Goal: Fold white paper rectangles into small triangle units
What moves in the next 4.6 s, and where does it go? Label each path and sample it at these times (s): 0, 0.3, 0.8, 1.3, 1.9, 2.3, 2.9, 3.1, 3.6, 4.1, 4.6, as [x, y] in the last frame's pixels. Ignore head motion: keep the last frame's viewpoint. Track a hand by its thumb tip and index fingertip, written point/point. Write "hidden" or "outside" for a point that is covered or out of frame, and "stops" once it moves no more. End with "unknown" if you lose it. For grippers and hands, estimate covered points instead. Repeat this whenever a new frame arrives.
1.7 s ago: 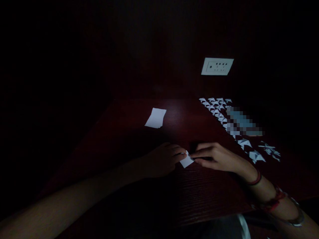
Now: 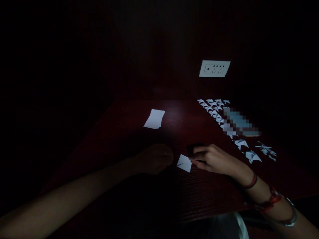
left hand: [171, 163]/[173, 167] [178, 167]/[183, 160] [177, 163]/[184, 159] [176, 166]/[187, 159] [177, 165]/[187, 159] [174, 165]/[187, 159] [169, 160]/[184, 160] [169, 160]/[184, 160] [169, 160]/[184, 160] [169, 161]/[185, 161] [171, 161]/[184, 156]
right hand: [195, 163]/[191, 163] [192, 160]/[188, 159] [193, 155]/[189, 157] [188, 150]/[188, 153] [186, 150]/[185, 151] [193, 151]/[190, 152] [194, 161]/[186, 159] [194, 161]/[186, 159] [197, 162]/[193, 164] [200, 157]/[195, 157] [196, 159]/[191, 158]

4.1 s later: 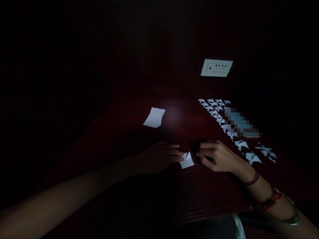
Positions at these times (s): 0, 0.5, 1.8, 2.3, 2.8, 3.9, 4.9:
left hand: [169, 161]/[185, 161] [171, 160]/[184, 156] [182, 175]/[189, 163] [183, 181]/[190, 167] stops
right hand: [201, 157]/[196, 157] [197, 159]/[191, 158] [198, 163]/[192, 166] [200, 161]/[202, 165] [194, 157]/[186, 152] [195, 161]/[190, 163] [197, 164]/[191, 165]

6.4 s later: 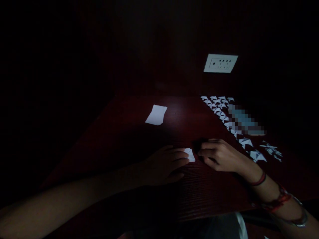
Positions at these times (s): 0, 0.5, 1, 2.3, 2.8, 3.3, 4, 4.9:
left hand: [184, 176]/[192, 162] [182, 177]/[191, 159] [183, 175]/[191, 160] [182, 173]/[193, 165] [183, 173]/[194, 162] [183, 173]/[193, 161] [183, 172]/[193, 162] [180, 169]/[190, 162]
right hand: [203, 158]/[197, 157] [200, 160]/[194, 158] [201, 164]/[194, 164] [195, 151]/[193, 154] [197, 150]/[194, 151] [195, 153]/[193, 154] [192, 150]/[193, 152] [199, 157]/[193, 157]

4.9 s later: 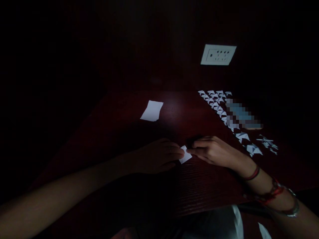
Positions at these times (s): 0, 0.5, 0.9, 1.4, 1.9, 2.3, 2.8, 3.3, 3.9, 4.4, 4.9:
small folded white paper: [185, 155] [184, 154] [181, 151] [180, 146] [183, 147] [183, 147] [184, 148] stops
left hand: [175, 166]/[185, 158] [176, 167]/[184, 158] [178, 161]/[181, 152] [177, 161]/[182, 150] [177, 163]/[183, 152] [176, 161]/[183, 153] [176, 162]/[183, 154] [176, 161]/[184, 154] [176, 161]/[184, 155] [175, 158]/[185, 151] [176, 158]/[185, 152]
right hand: [195, 153]/[189, 153] [197, 154]/[187, 152] [196, 156]/[187, 153] [197, 158]/[186, 154] [196, 151]/[189, 150] [190, 146]/[186, 144] [191, 145]/[190, 146] [193, 150]/[188, 149] [194, 153]/[192, 155] [196, 155]/[192, 157] [196, 153]/[186, 154]

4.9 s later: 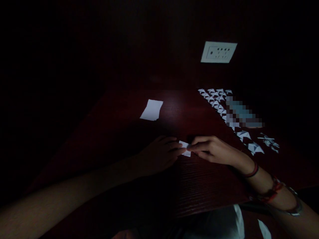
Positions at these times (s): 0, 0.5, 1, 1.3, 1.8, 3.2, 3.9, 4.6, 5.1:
left hand: [177, 157]/[186, 151] [177, 157]/[186, 151] [175, 158]/[186, 151] [173, 161]/[185, 157] [171, 162]/[184, 159] [172, 160]/[188, 158] [173, 159]/[186, 158] [171, 161]/[186, 161] [170, 161]/[188, 159]
right hand: [197, 152]/[188, 153] [199, 154]/[191, 155] [198, 159]/[187, 157] [199, 161]/[188, 159] [199, 157]/[191, 157] [197, 147]/[190, 146] [197, 160]/[188, 159] [191, 147]/[188, 146] [194, 148]/[194, 150]

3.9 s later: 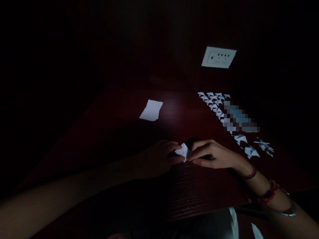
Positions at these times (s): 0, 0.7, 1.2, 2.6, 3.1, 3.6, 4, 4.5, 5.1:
small folded white paper: [182, 152] [186, 154] [187, 156] [188, 162] stops
right hand: [196, 162]/[187, 161] [190, 149]/[187, 148] [192, 150]/[193, 152] [194, 158]/[191, 161] [197, 159]/[192, 161] [197, 161]/[188, 161] [201, 156]/[193, 157] [202, 159]/[198, 161] [194, 156]/[187, 155]

